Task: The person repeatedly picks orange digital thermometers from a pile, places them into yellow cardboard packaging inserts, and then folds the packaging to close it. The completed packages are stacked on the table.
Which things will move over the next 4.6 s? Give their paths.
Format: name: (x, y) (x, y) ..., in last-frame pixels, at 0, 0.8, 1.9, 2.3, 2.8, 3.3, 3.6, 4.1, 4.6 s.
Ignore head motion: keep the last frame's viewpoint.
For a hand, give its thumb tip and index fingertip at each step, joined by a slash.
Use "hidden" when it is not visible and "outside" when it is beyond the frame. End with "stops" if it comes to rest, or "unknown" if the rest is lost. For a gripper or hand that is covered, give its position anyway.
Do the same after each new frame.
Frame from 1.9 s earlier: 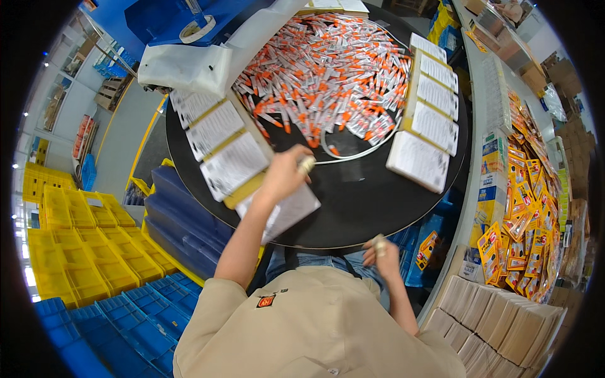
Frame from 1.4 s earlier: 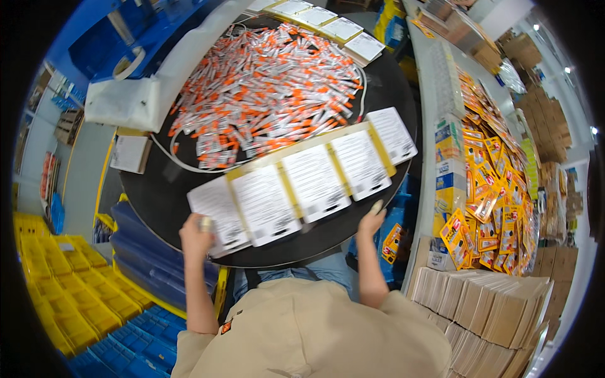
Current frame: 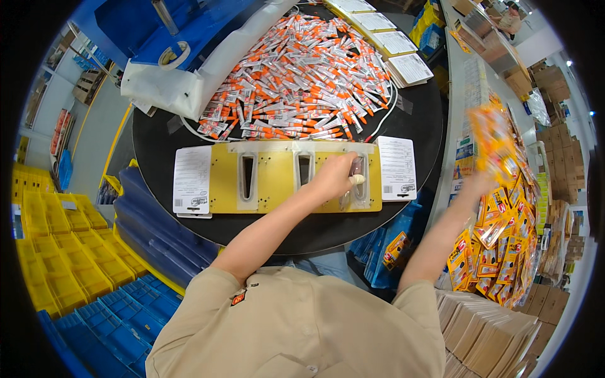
stack of clear plastic blisters: (354, 181) (340, 184) (246, 173) (246, 178) (247, 184) (180, 185) (208, 184) (238, 197) (244, 200)
printed backing card: hidden hidden hidden hidden hidden (195, 177) (234, 183) (233, 185) (201, 168)
printed backing card: hidden hidden hidden hidden hidden (320, 182) (289, 190) stops
printed backing card: hidden hidden hidden hidden hidden (348, 166) (317, 173) (345, 188) (345, 188)
orange-capped tube: hidden (388, 105) (355, 175) (355, 175) (355, 175) (355, 175) (355, 175) hidden hidden
orange-capped tube: hidden hidden hidden (262, 105) (251, 171) (254, 173) hidden hidden hidden
left hand: (362, 179)/(353, 170) (349, 176)/(335, 169) (261, 167)/(243, 157) (265, 111)/(261, 108) (249, 175)/(243, 169) (185, 177)/(171, 173) (213, 183)/(206, 171) (248, 196)/(241, 159) (243, 193)/(265, 165)
right hand: (476, 155)/(484, 153) (379, 112)/(382, 94) (317, 172)/(303, 160) (363, 159)/(367, 142) (412, 163)/(418, 154) (361, 170)/(365, 165) (336, 167)/(343, 153) (394, 160)/(405, 147) (414, 187)/(411, 196)

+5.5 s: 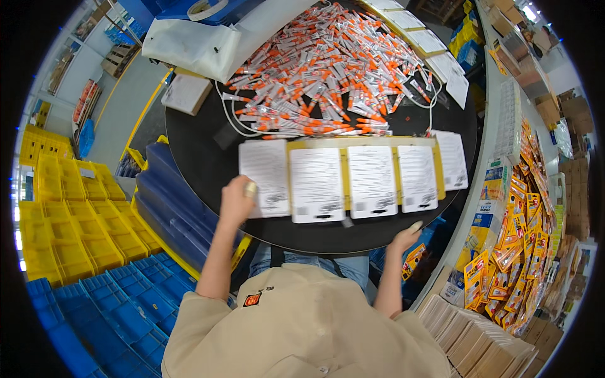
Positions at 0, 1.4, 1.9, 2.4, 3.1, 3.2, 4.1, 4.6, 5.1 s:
stack of clear plastic blisters: (248, 192) (397, 186) (372, 180) (342, 173) hidden hidden hidden hidden hidden
stack of clear plastic blisters: hidden hidden hidden hidden hidden hidden (251, 175) (270, 168) (224, 168)
bunch of sealed yellow blister packs: (372, 181) (553, 201) hidden hidden hidden hidden hidden hidden hidden
orange-capped tube: hidden hidden (430, 99) (398, 185) stops
orange-capped tube: hidden hidden hidden hidden hidden hidden (399, 138) (312, 160) (292, 171)
left hand: (251, 189)/(252, 184) (407, 192)/(398, 181) (384, 175)/(377, 169) (344, 168)/(341, 141) (211, 212)/(207, 211) (211, 213)/(207, 211) (252, 169)/(250, 150) (286, 157)/(270, 151) (234, 167)/(213, 155)
right hand: (420, 221)/(415, 223) (526, 161)/(523, 157) (429, 99)/(431, 98) (413, 161)/(403, 150) (362, 177)/(350, 167) (361, 179)/(349, 170) (393, 143)/(392, 136) (321, 161)/(313, 150) (297, 175)/(288, 156)

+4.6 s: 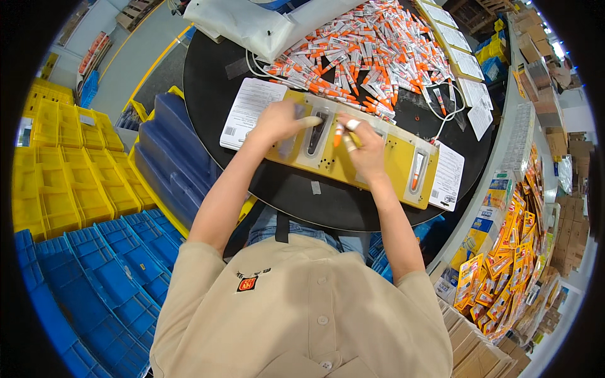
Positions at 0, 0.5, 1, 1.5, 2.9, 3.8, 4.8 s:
round black turntable: (338, 99) (338, 99) (338, 99) (338, 99) (338, 99) (343, 98) (353, 94)
stack of clear plastic blisters: (291, 132) (240, 125) (259, 135) (298, 156) (364, 186) (230, 134) (376, 135)
bunch of sealed yellow blister packs: (455, 39) (455, 39) (455, 39) (455, 39) (455, 39) (455, 39) (366, 100)
printed backing card: hidden (253, 119) (293, 136) (301, 139) (230, 64) hidden hidden
printed backing card: hidden hidden hidden (442, 170) (252, 95) hidden hidden
printed backing card: hidden hidden hidden (457, 170) (283, 139) hidden hidden
orange-capped tube: (340, 130) (315, 139) hidden hidden hidden hidden hidden
left hand: (312, 123)/(294, 115) (252, 126)/(231, 111) (273, 131)/(265, 118) (308, 154)/(318, 116) (372, 194)/(371, 182) (242, 137)/(225, 105) (381, 159)/(398, 119)
right hand: (348, 134)/(344, 121) (320, 143)/(315, 123) (452, 173)/(465, 175) (456, 180)/(459, 181) (382, 226)/(372, 229) (400, 220)/(396, 223) (387, 135)/(385, 130)

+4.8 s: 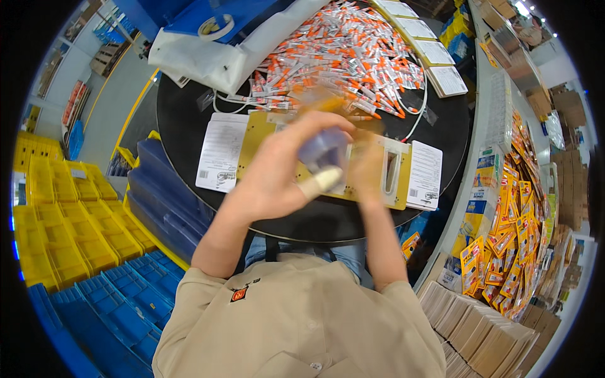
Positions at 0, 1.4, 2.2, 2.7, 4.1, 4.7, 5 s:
stack of clear plastic blisters: (323, 153) (335, 160) (265, 150) hidden (262, 177) (310, 186) (303, 156)
printed backing card: hidden hidden hidden hidden (265, 160) (253, 148) (253, 148)
printed backing card: hidden hidden hidden (426, 165) (321, 160) stops
printed backing card: hidden hidden hidden hidden (372, 182) (359, 181) (359, 181)
left hand: (333, 175)/(342, 133) (350, 156)/(327, 145) (284, 141)/(265, 126) (303, 101)/(303, 98) (269, 169)/(267, 133) (317, 184)/(319, 157) (314, 156)/(308, 151)
right hand: (353, 143)/(350, 138) (399, 176)/(392, 162) (331, 153)/(345, 136) (427, 159)/(445, 153) (381, 183)/(392, 167) (445, 187)/(439, 192) (369, 229)/(352, 240)

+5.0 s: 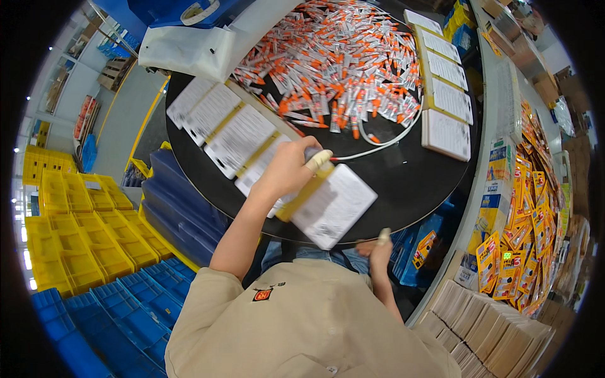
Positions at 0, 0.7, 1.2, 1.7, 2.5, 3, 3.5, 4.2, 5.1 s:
stack of clear plastic blisters: (312, 159) (241, 195) (209, 166) (278, 162) (375, 174) (344, 165) (292, 158) hidden (280, 174)
printed backing card: (452, 101) (452, 101) (393, 170) hidden hidden hidden hidden hidden hidden
printed backing card: hidden hidden hidden hidden hidden hidden hidden (434, 164) (326, 173)
orange-capped tube: hidden hidden hidden hidden (414, 102) (397, 172) (398, 172) (398, 172) hidden
orange-capped tube: hidden hidden hidden hidden hidden hidden (386, 109) (345, 167) hidden
orange-capped tube: hidden hidden hidden hidden hidden hidden hidden (332, 116) (289, 159)
left hand: (323, 158)/(317, 153) (250, 188)/(244, 187) (209, 150)/(207, 145) (297, 167)/(280, 131) (386, 169)/(371, 158) (357, 162)/(338, 149) (307, 150)/(300, 139) (328, 116)/(331, 112) (286, 167)/(280, 157)
right hand: (383, 229)/(367, 241) (427, 205)/(421, 208) (388, 202)/(390, 178) (307, 172)/(305, 164) (416, 102)/(420, 99) (402, 162)/(404, 151) (375, 114)/(384, 106) (444, 151)/(460, 147) (382, 157)/(384, 157)

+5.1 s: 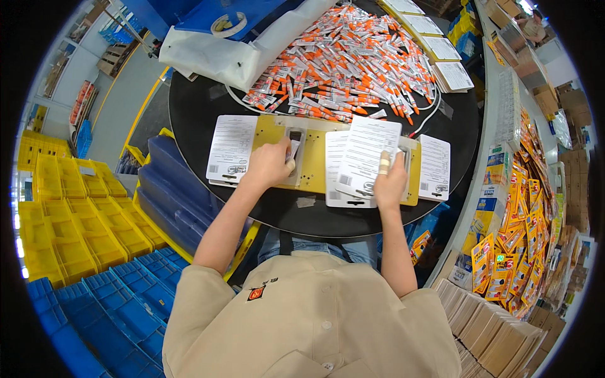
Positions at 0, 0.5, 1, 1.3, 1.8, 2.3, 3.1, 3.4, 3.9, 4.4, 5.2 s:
stack of clear plastic blisters: (284, 165) (219, 155) (279, 183) (279, 175) (261, 131) (274, 198) (219, 160) (342, 179) (399, 169) (352, 160) (294, 151)
printed backing card: (402, 5) (402, 5) (402, 5) (402, 5) (402, 5) (402, 5) (402, 5) (270, 152) hidden hidden hidden
printed backing card: (423, 24) (423, 24) (423, 24) (423, 24) (423, 24) (423, 24) (350, 162) (276, 153) hidden hidden hidden
printed backing card: (441, 48) (441, 48) (441, 48) (441, 48) (441, 48) (441, 48) (343, 168) (264, 158) hidden hidden hidden
printed backing card: (369, 157) (393, 175) (384, 176) (384, 176) (384, 176) hidden hidden hidden hidden hidden hidden
printed backing card: hidden (233, 150) (280, 156) (272, 154) (198, 77) hidden hidden hidden hidden hidden hidden
left hand: (290, 159)/(284, 148) (228, 154)/(212, 143) (285, 177)/(278, 147) (284, 168)/(285, 141) (267, 135)/(262, 110) (279, 185)/(277, 181) (221, 135)/(222, 140) (348, 189)/(355, 160) (408, 173)/(396, 157) (368, 159)/(358, 150) (309, 145)/(296, 132)
right hand: (386, 154)/(388, 155) (404, 175)/(408, 158) (465, 152)/(474, 160) (466, 169)/(459, 180) (358, 237)/(348, 246) (441, 194)/(433, 197) (348, 197)/(340, 180) (310, 176)/(309, 168) (528, 165)/(525, 159) (411, 104)/(419, 91) (355, 96)/(361, 88)

